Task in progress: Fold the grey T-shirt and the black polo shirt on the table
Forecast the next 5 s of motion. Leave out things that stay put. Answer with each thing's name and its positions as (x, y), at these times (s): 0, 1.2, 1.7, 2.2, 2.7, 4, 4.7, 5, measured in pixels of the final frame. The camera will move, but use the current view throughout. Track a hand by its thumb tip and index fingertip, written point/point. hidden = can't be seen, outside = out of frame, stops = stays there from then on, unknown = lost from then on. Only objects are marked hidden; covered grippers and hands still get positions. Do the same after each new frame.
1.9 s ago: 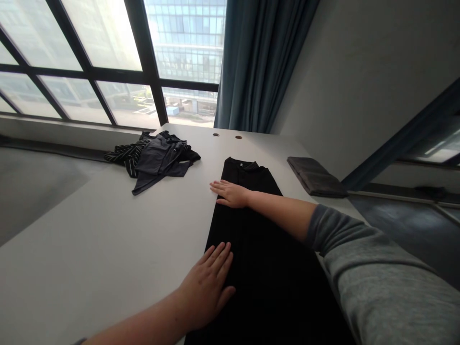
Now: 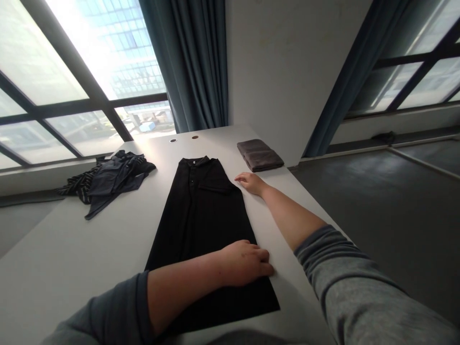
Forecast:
black polo shirt: (205, 218) (196, 224) (193, 222) (193, 217) (194, 215) (202, 213) stops
left hand: (263, 276)/(270, 274) (209, 288)/(210, 286) (180, 290)/(177, 292) (169, 298)/(168, 296) (175, 298)/(182, 291) (178, 282)/(191, 248) (184, 266)/(190, 247) (184, 266)/(189, 254)
right hand: (241, 181)/(234, 181) (211, 160)/(208, 160) (205, 166)/(204, 167) (208, 165)/(208, 163) (205, 169)/(209, 161) (215, 163)/(215, 163) (209, 160)/(211, 160) (203, 160)/(204, 161)

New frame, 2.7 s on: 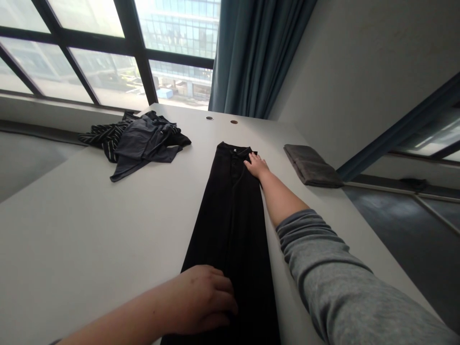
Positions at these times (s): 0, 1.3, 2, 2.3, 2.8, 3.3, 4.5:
left hand: (229, 324)/(236, 316) (221, 294)/(239, 257) (229, 278)/(237, 256) (229, 278)/(235, 263) (228, 276)/(235, 264) (232, 289)/(237, 282) (216, 258)/(222, 238)
right hand: (244, 162)/(248, 154) (258, 159)/(255, 159) (251, 153)/(252, 153) (245, 152)/(245, 153) (245, 159)/(246, 151) (239, 161)/(245, 152) (230, 262)/(224, 231)

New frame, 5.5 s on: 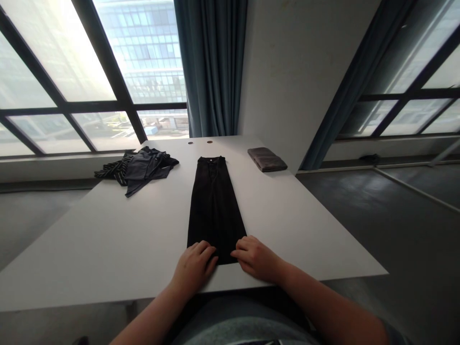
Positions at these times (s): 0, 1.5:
left hand: (213, 255)/(215, 251) (214, 216)/(212, 219)
right hand: (239, 256)/(231, 256) (212, 194)/(215, 194)

